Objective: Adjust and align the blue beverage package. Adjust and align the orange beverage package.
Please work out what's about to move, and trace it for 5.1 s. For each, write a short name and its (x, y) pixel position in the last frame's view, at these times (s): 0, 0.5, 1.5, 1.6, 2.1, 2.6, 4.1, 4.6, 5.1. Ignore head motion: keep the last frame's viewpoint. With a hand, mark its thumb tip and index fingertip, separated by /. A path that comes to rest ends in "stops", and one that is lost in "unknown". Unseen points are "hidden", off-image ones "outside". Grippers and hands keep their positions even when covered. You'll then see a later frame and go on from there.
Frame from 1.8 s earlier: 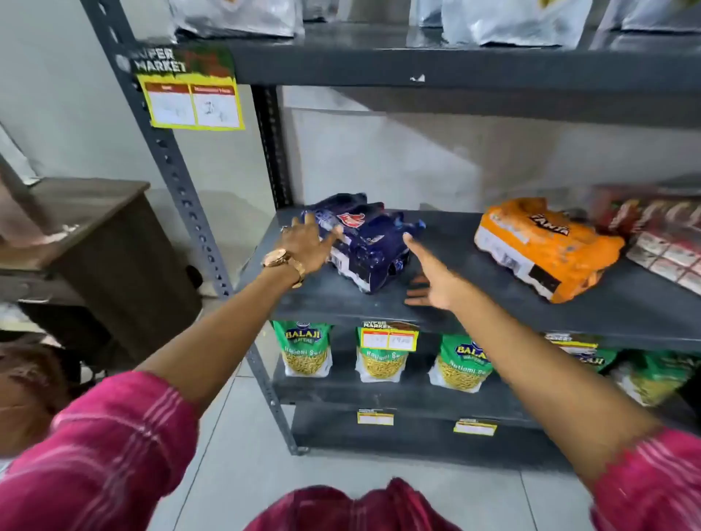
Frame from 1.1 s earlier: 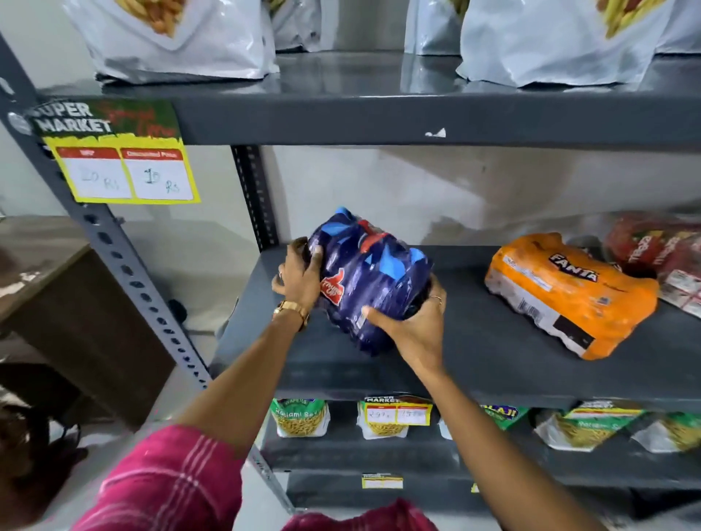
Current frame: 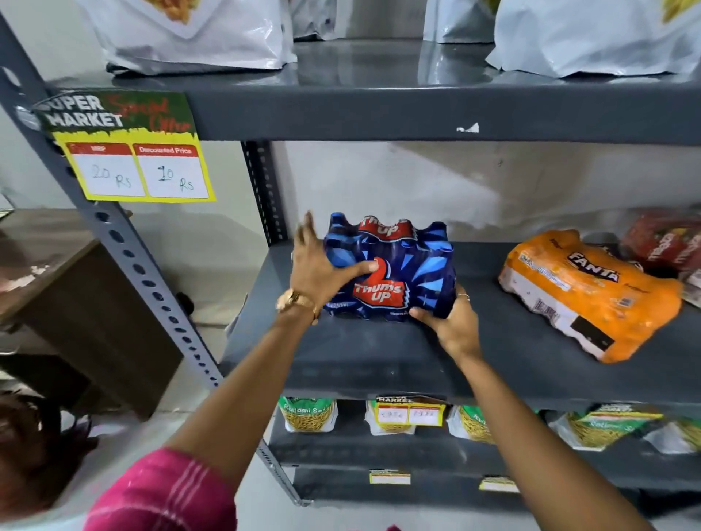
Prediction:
blue Thums Up bottle pack: (389, 269) (391, 304) (388, 329) (366, 329) stops
orange Fanta bottle pack: (588, 293) (588, 293) (588, 293) (588, 293) (600, 293) (606, 287) (622, 309) (618, 337) (621, 338)
left hand: (376, 263)/(312, 216) (360, 376)/(326, 323) (353, 381)/(313, 341) (356, 384)/(286, 344) (646, 266)/(599, 256) (570, 246)/(544, 263) (587, 361)/(545, 332) (555, 395)/(536, 370) (568, 393)/(524, 365)
right hand: (409, 309)/(434, 286) (428, 372)/(442, 334) (436, 397)/(453, 364) (442, 403)/(460, 350) (658, 282)/(628, 315) (665, 304)/(678, 298) (694, 377)/(689, 342) outside/(690, 379) outside/(686, 375)

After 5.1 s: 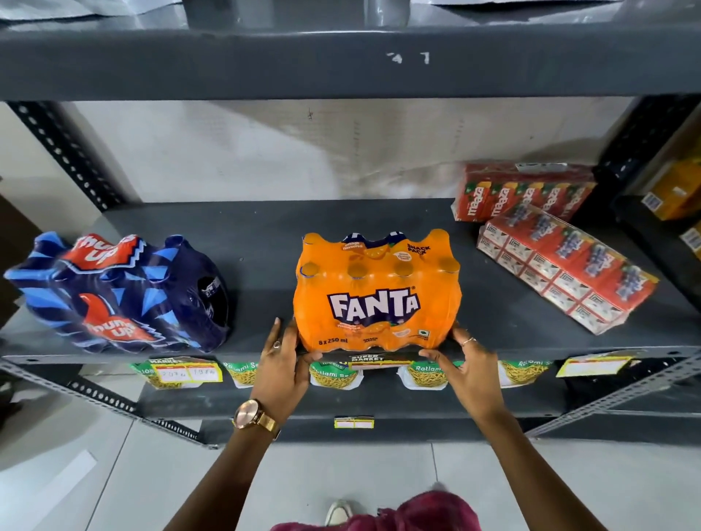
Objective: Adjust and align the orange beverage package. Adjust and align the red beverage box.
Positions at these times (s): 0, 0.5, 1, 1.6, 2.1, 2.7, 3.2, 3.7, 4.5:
red Maaza carton pack: (566, 267) (566, 267) (548, 270) (548, 276) (577, 265) (572, 281) (566, 308) (569, 310) (573, 309)
left hand: (320, 347)/(303, 323) (606, 308)/(587, 268) (554, 203)/(507, 218) (605, 220)/(557, 253) (643, 279)/(624, 236) (581, 347)/(528, 303) (529, 351)/(513, 342) (525, 358)/(509, 347) (522, 355)/(493, 331)
right hand: (422, 352)/(432, 325) (664, 282)/(647, 303) (634, 294)/(647, 278) (593, 327)/(672, 268) (580, 325)/(627, 288) (665, 321)/(653, 299) (653, 351)/(655, 327) (662, 346)/(655, 325) (649, 351)/(651, 326)

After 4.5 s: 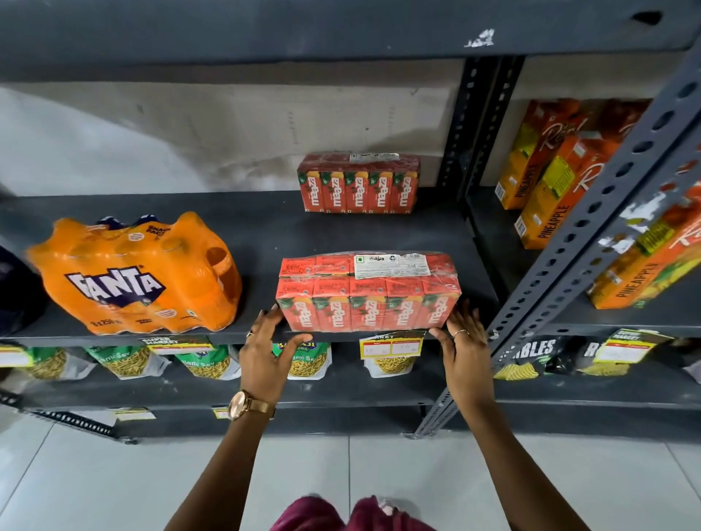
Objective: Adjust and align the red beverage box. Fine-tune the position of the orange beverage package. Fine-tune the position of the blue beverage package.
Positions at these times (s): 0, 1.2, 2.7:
blue Thums Up bottle pack: (18, 290) (18, 290) (67, 277)
orange Fanta bottle pack: (139, 275) (166, 277) (72, 278)
red Maaza carton pack: (367, 292) (346, 295) hidden
left hand: (305, 337)/(282, 314) (109, 338)/(98, 316) outside
right hand: (435, 332)/(444, 309) (201, 335)/(235, 311) outside/(7, 305)

